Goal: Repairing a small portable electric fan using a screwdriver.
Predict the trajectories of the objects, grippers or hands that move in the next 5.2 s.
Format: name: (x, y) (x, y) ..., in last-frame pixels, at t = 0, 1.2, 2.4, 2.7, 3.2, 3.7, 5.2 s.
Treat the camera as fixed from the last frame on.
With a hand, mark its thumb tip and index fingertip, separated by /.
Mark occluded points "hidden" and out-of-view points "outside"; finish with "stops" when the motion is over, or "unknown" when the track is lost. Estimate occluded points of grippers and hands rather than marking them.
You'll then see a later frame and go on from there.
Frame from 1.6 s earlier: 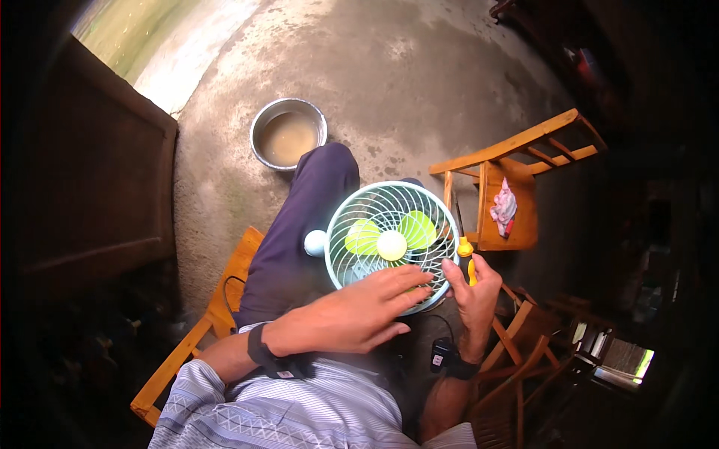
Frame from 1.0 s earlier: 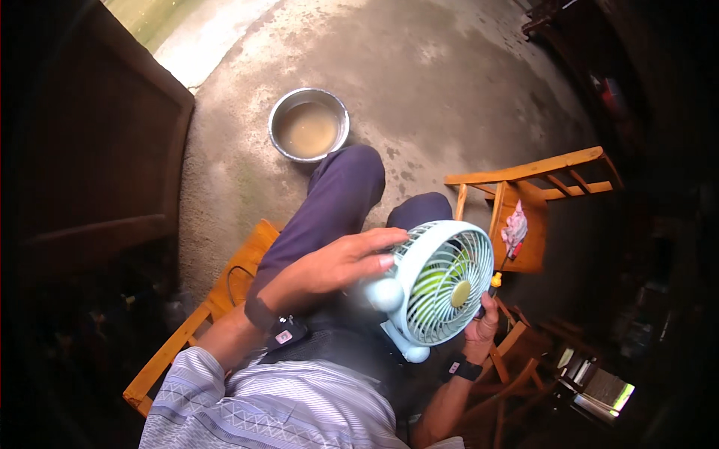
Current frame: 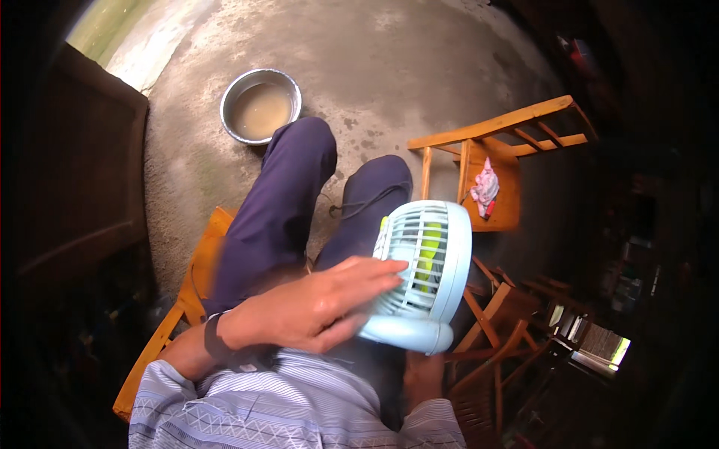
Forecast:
light blue portable fan: (421, 272) (426, 271) (379, 228) (375, 211) (381, 194) (378, 178) (370, 213)
yellow and black screwdriver: hidden hidden (438, 215) (443, 211) (457, 205) (456, 204) (431, 229)
left hand: (357, 319)/(404, 278) (352, 337)/(405, 298) (322, 250)/(332, 185) (311, 228)/(312, 172) (306, 186)/(314, 149) (300, 157)/(315, 143) (314, 215)/(333, 159)
right hand: (442, 255)/(417, 239) (436, 240)/(411, 229) (432, 224)/(421, 217) (440, 220)/(430, 214) (451, 213)/(442, 216) (453, 212)/(446, 215) (426, 242)/(409, 226)

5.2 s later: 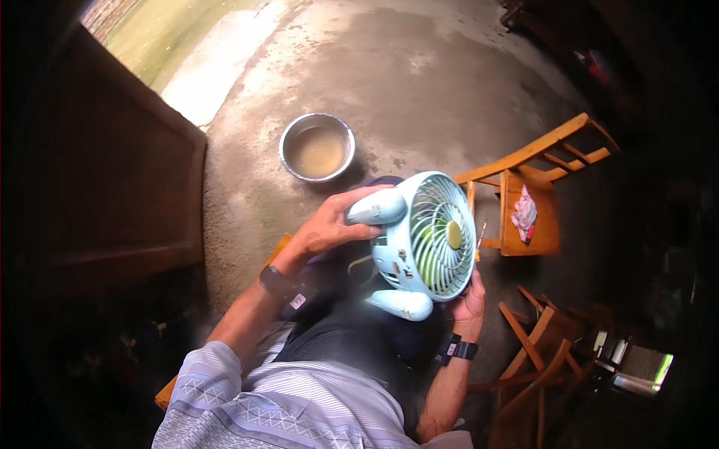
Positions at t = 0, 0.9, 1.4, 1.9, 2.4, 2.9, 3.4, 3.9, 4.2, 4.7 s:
light blue portable fan: (424, 239) (432, 289) (467, 323) (478, 337) (474, 344) (467, 340) (459, 338) (435, 273) (427, 256) (423, 244)
yellow and black screwdriver: (477, 254) (483, 284) (534, 292) (551, 286) (552, 284) (551, 280) (545, 279) (535, 241) (527, 242) (508, 271)
left hand: (379, 237)/(393, 192) (385, 315)/(429, 303) (385, 361)/(409, 373) (383, 374)/(414, 396) (370, 380)/(404, 400) (359, 377)/(386, 399) (350, 375)/(376, 396) (349, 318)/(360, 305) (334, 307)/(347, 233) (346, 271)/(344, 212)
right hand: (473, 265)/(458, 252) (453, 303)/(459, 291) (525, 287)/(505, 285) (524, 304)/(521, 280) (530, 307)/(528, 288) (530, 307)/(528, 285) (525, 300)/(519, 282) (512, 267)/(502, 229) (499, 259)/(491, 231) (471, 276)/(487, 241)

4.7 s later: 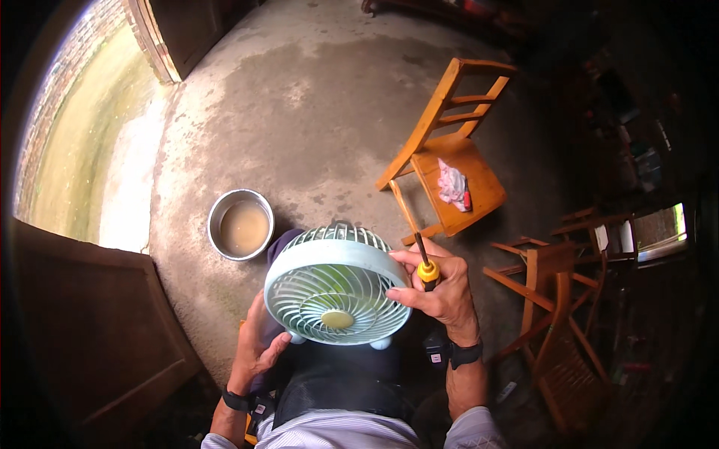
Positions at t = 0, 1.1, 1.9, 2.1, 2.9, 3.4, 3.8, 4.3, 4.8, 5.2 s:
light blue portable fan: (337, 285) (348, 308) (331, 314) (330, 317) (341, 340) (372, 314) (395, 321) (394, 320) (343, 286) (326, 306)
yellow and black screwdriver: (428, 272) (434, 351) (411, 335) (416, 341) (441, 375) (478, 316) (469, 304) (457, 290) (444, 275) (412, 299)
left hand: (291, 336)/(264, 287) (296, 337)/(285, 304) (271, 335)/(267, 307) (268, 334)/(264, 307) (278, 341)/(275, 316) (303, 366)/(300, 335) (324, 375)/(329, 354) (330, 378)/(340, 356) (281, 344)/(276, 302) (277, 347)/(268, 309)
right hand: (390, 296)/(391, 255) (406, 352)/(409, 321) (381, 372)/(399, 325) (381, 372)/(404, 334) (394, 395)/(420, 368) (448, 350)/(466, 299) (445, 339)/(449, 307) (443, 323)/(440, 291) (417, 316)/(422, 271) (389, 334)/(397, 299)

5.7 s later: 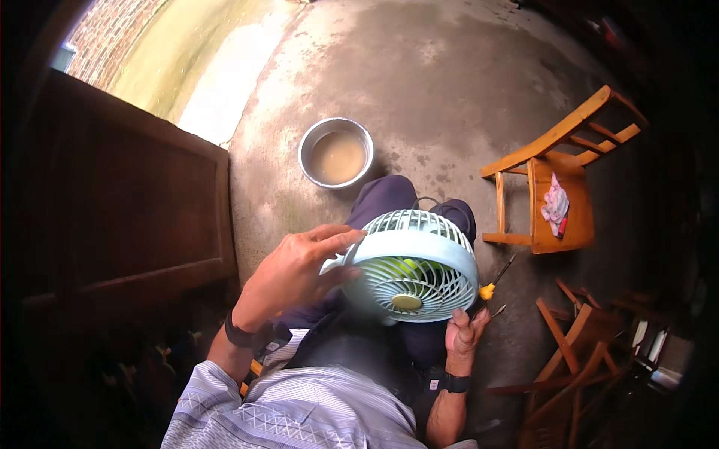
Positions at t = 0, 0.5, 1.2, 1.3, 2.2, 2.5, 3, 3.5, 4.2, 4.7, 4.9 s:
light blue portable fan: (411, 265) (420, 268) (397, 254) (396, 258) (422, 228) (421, 231) (411, 222) (404, 254) (418, 295) (398, 273) (397, 272)
yellow and black screwdriver: (486, 292) (486, 295) (467, 243) (464, 239) (458, 226) (455, 226) (521, 223) (496, 255) (433, 370) (424, 348) (429, 339)
left hand: (357, 275)/(366, 236) (385, 280)/(380, 241) (354, 275)/(327, 242) (356, 271)/(326, 245) (399, 224)/(371, 204) (400, 231)/(363, 216) (385, 253)/(369, 215) (381, 296)/(377, 263) (409, 287)/(428, 284) (379, 265)/(395, 262) (364, 265)/(394, 261)
right hand: (454, 312)/(468, 282) (452, 317)/(466, 290) (460, 241)/(460, 243) (453, 236)/(454, 237) (451, 224)/(455, 228) (447, 223)/(453, 227) (504, 217)/(504, 214) (473, 246)/(475, 241) (411, 354)/(416, 350) (395, 339)/(399, 334) (394, 332)/(403, 325)

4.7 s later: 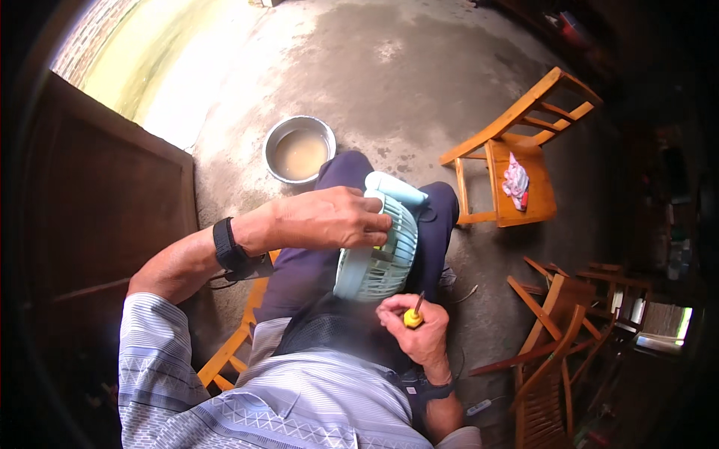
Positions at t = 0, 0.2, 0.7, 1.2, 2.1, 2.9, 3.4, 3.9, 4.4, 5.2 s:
yellow and black screwdriver: (412, 318) (416, 307) (423, 309) (405, 308) (409, 314) (408, 315) (385, 315) (383, 295) (396, 296) (437, 272)
small metal screw: hidden (382, 299) (379, 304) (364, 264) (363, 276) (360, 276) hidden hidden hidden hidden
left hand: (359, 239)/(375, 234) (345, 240)/(375, 232) (372, 311)/(383, 302) (351, 269)/(359, 269) (353, 269)/(359, 268) (353, 271)/(357, 271) (336, 268)/(341, 267) (321, 248)/(323, 247) (344, 271)/(354, 254) (343, 261)/(337, 226)
right hand: (382, 313)/(386, 307) (381, 304)/(389, 297) (380, 310)/(392, 301) (380, 328)/(394, 289) (398, 326)/(404, 296) (398, 324)/(403, 297) (378, 326)/(379, 299) (400, 318)/(409, 299) (411, 310)/(411, 297) (456, 285)/(458, 273)

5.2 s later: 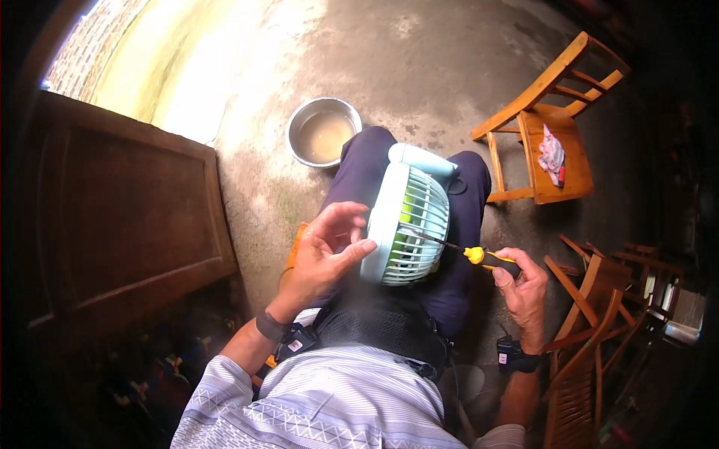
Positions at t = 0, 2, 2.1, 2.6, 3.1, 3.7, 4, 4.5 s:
yellow and black screwdriver: (474, 255) (465, 240) (462, 241) (460, 241) (448, 237) (440, 232) (430, 229) (433, 222)
left hand: (373, 247)/(364, 210) (379, 252)/(373, 215) (379, 252)/(373, 215) (379, 250)/(365, 207) (389, 246)/(364, 186) (369, 233)/(359, 182) stops
right hand: (495, 269)/(496, 255) (487, 256)/(496, 237) (484, 258)/(493, 239) (480, 250)/(486, 241) (470, 249)/(479, 238) (461, 242)/(469, 232) (447, 240)/(460, 221) (456, 238)/(461, 216)

